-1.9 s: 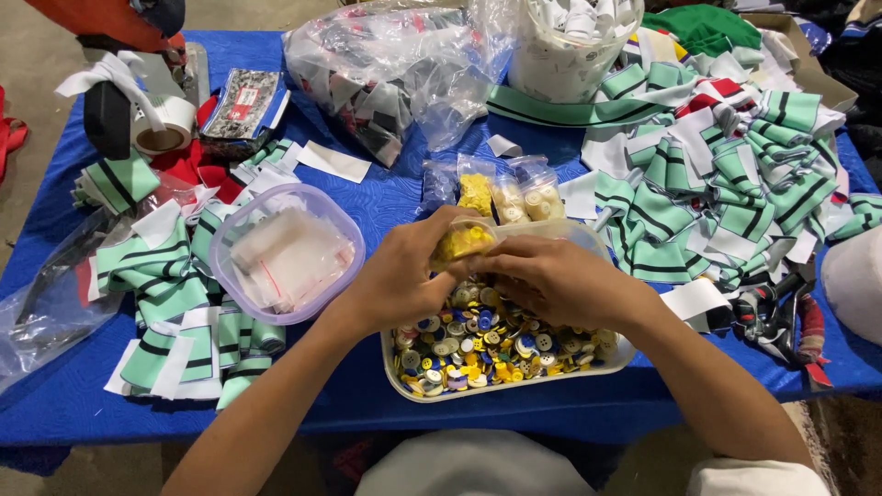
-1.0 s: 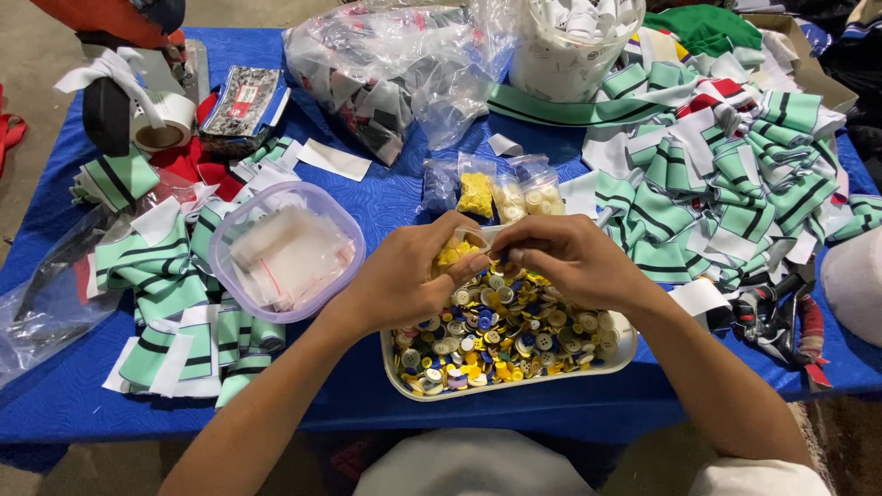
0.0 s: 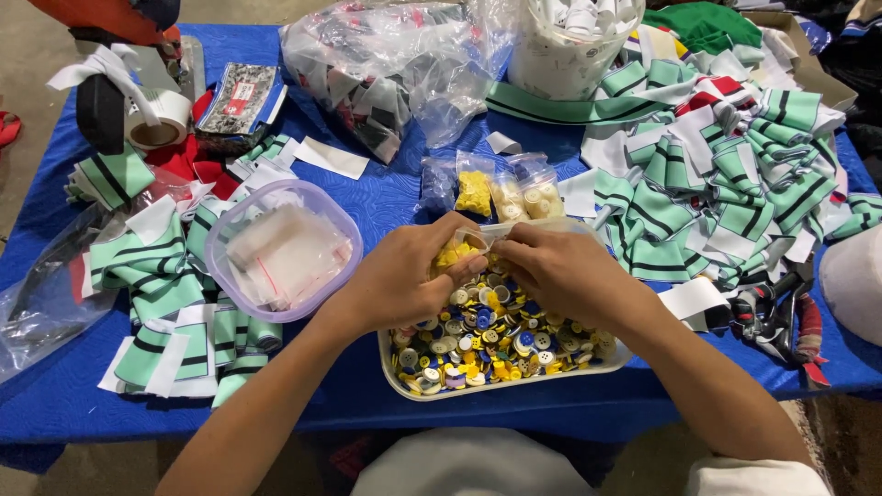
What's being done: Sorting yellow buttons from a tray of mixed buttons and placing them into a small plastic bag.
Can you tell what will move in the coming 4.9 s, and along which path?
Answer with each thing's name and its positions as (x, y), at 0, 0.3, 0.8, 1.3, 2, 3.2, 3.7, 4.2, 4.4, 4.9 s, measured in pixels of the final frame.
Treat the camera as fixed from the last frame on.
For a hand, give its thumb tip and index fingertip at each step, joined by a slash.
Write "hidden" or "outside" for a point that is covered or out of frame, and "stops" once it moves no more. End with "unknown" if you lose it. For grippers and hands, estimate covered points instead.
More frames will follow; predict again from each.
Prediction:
left hand: (481, 269)/(482, 245) (480, 268)/(484, 243) (483, 269)/(483, 249) (484, 273)/(482, 249) (484, 272)/(482, 247) (481, 293)/(491, 245) (473, 287)/(488, 245) (484, 293)/(495, 236) (475, 283)/(482, 248) (484, 290)/(491, 249)
right hand: (509, 268)/(500, 261) (514, 270)/(506, 265) (518, 282)/(515, 277) (523, 301)/(511, 285) (524, 300)/(500, 285) (501, 276)/(487, 264) (500, 266)/(481, 251) (506, 261)/(482, 251) (510, 260)/(492, 248) (512, 256)/(494, 252)

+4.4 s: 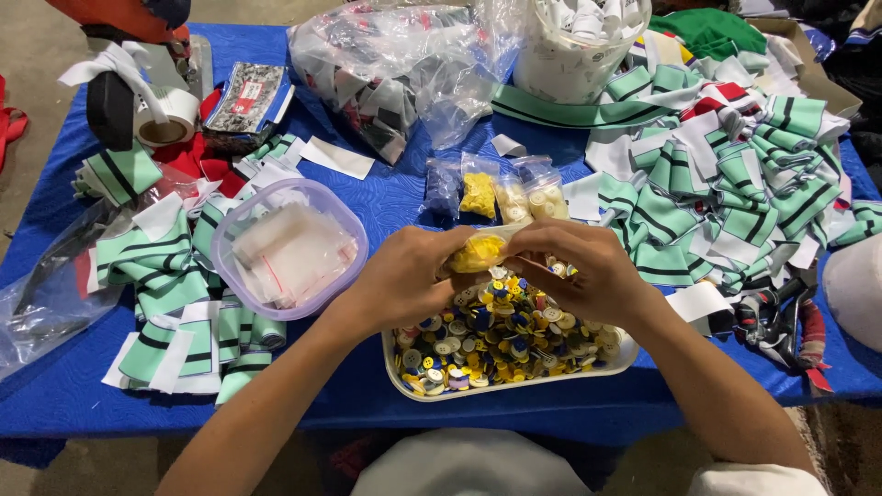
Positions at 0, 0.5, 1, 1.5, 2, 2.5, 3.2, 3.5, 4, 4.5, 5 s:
left hand: (480, 284)/(488, 250) (489, 291)/(498, 251) (488, 265)/(495, 226) (493, 273)/(482, 244) (494, 269)/(490, 232) (486, 269)/(484, 228) (488, 286)/(491, 256) (490, 287)/(498, 256) (495, 285)/(500, 258) (490, 272)/(498, 261) (494, 280)/(505, 258)
right hand: (516, 262)/(498, 249) (518, 258)/(500, 253) (532, 254)/(517, 238) (508, 283)/(491, 277) (510, 296)/(495, 285) (510, 276)/(489, 278) (526, 253)/(516, 237) (520, 259)/(507, 259) (516, 265)/(491, 254) stops

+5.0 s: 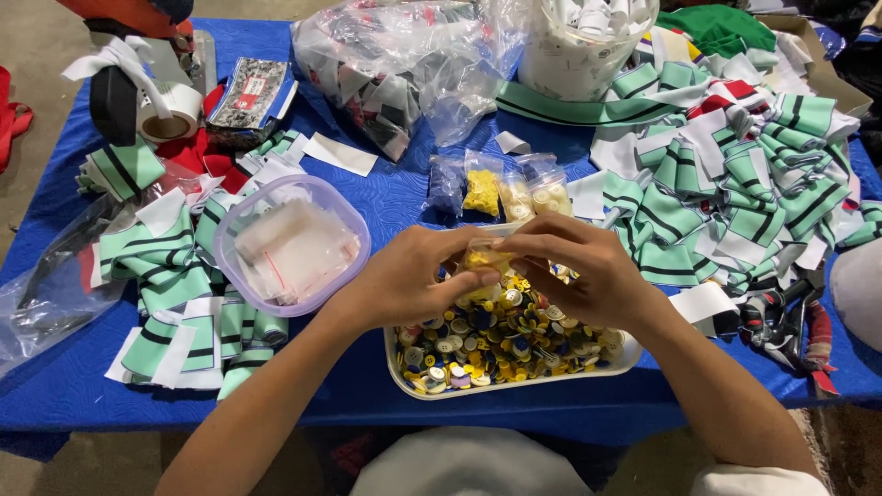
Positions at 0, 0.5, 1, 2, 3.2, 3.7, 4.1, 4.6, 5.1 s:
small clear plastic bag of yellow buttons: (482, 262) (484, 252) (475, 231) (476, 247) (472, 239) (469, 246) (472, 253) (478, 267) (472, 251)
left hand: (496, 278)/(507, 256) (495, 276)/(504, 242) (492, 275)/(490, 212) (494, 278)/(494, 234) (485, 259)/(489, 235) (491, 270)/(496, 228) (493, 273)/(488, 247) (490, 293)/(486, 262) (496, 272)/(495, 243)
right hand: (516, 257)/(492, 246) (523, 253)/(501, 243) (527, 267)/(515, 273) (511, 307)/(490, 305) (520, 297)/(501, 286) (511, 299)/(492, 293) (525, 257)/(510, 247) (523, 259)/(507, 246) (510, 294)/(493, 275)

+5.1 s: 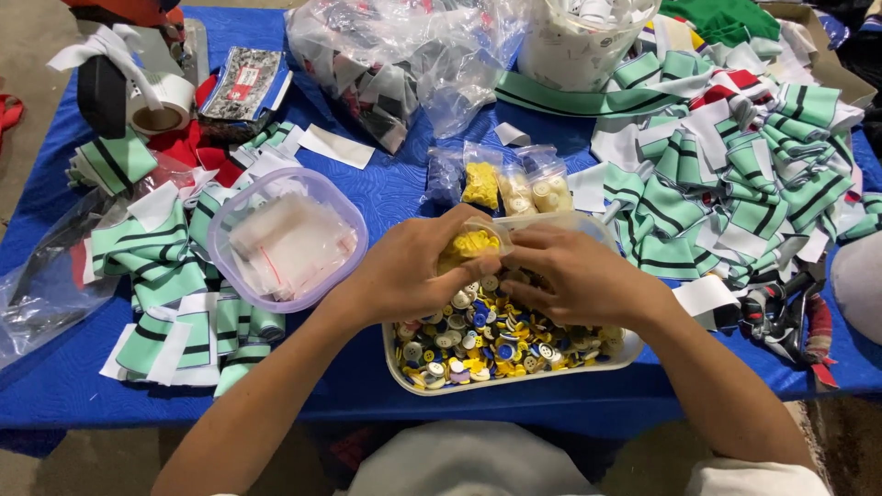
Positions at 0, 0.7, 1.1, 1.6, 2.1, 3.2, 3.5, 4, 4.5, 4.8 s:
small clear plastic bag of yellow buttons: (473, 245) (469, 252) (469, 253) (470, 253) (470, 254) (470, 255) (470, 255) (471, 259) (475, 265) (472, 254)
left hand: (497, 267)/(496, 237) (497, 280)/(488, 246) (497, 281)/(487, 245) (497, 278)/(487, 245) (497, 279)/(487, 246) (498, 279)/(487, 245) (496, 279)/(486, 247) (496, 281)/(480, 251) (493, 290)/(488, 256) (490, 269)/(491, 249)
right hand: (511, 289)/(494, 269) (515, 278)/(494, 262) (516, 259)/(494, 251) (528, 236)/(495, 236) (521, 262)/(495, 245) (526, 252)/(499, 245) (523, 259)/(494, 251) (519, 253)/(504, 249) (523, 253)/(503, 248) (516, 260)/(501, 255)

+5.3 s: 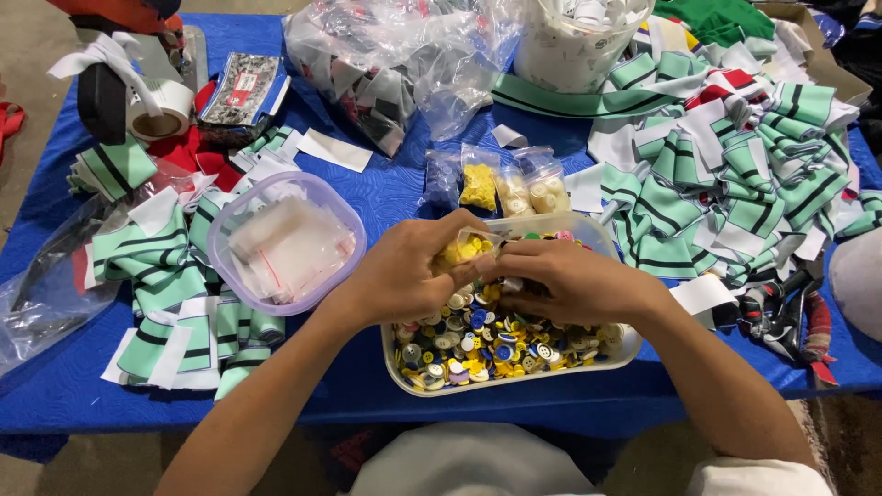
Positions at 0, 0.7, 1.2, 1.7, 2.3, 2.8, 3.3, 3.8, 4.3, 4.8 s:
small clear plastic bag of yellow buttons: (466, 249) (467, 234) (471, 232) (467, 229) (467, 231) (467, 233) (467, 244) (475, 261) (473, 257) (479, 255)
left hand: (484, 265)/(490, 246) (467, 269)/(488, 204) (479, 261)/(485, 201) (481, 255)/(487, 199) (479, 256)/(492, 205) (480, 260)/(492, 208) (489, 272)/(494, 233) (495, 284)/(488, 261) (483, 281)/(484, 255) (493, 287)/(502, 241)
right hand: (506, 301)/(488, 282) (521, 247)/(486, 243) (525, 252)/(486, 241) (527, 262)/(487, 246) (520, 269)/(484, 255) (521, 258)/(493, 243) (520, 245)/(504, 240) (516, 262)/(503, 256) (508, 272)/(493, 256) (523, 248)/(503, 243)

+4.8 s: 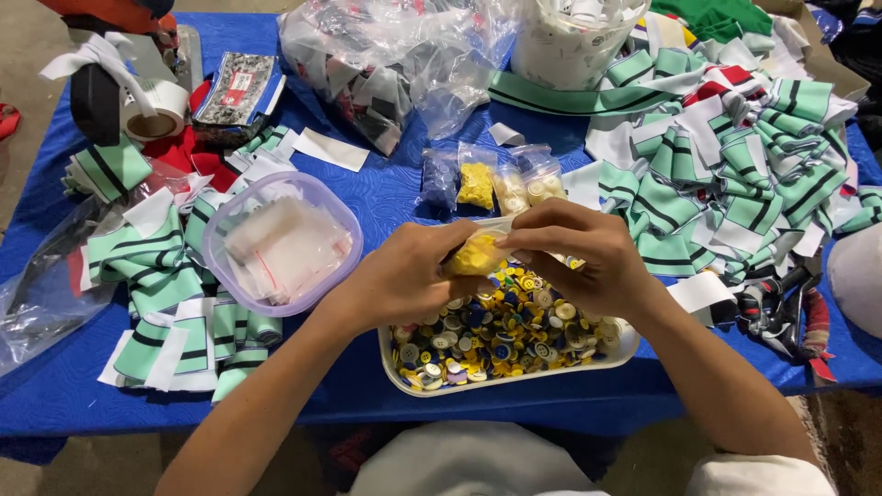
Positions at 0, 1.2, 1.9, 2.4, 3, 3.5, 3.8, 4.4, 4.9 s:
left hand: (490, 288)/(498, 241) (469, 272)/(477, 252) (480, 270)/(481, 250) (481, 271)/(472, 254) (489, 287)/(476, 257) (492, 287)/(502, 254) (489, 279)/(491, 258) (500, 295)/(507, 232) (488, 273)/(493, 236)

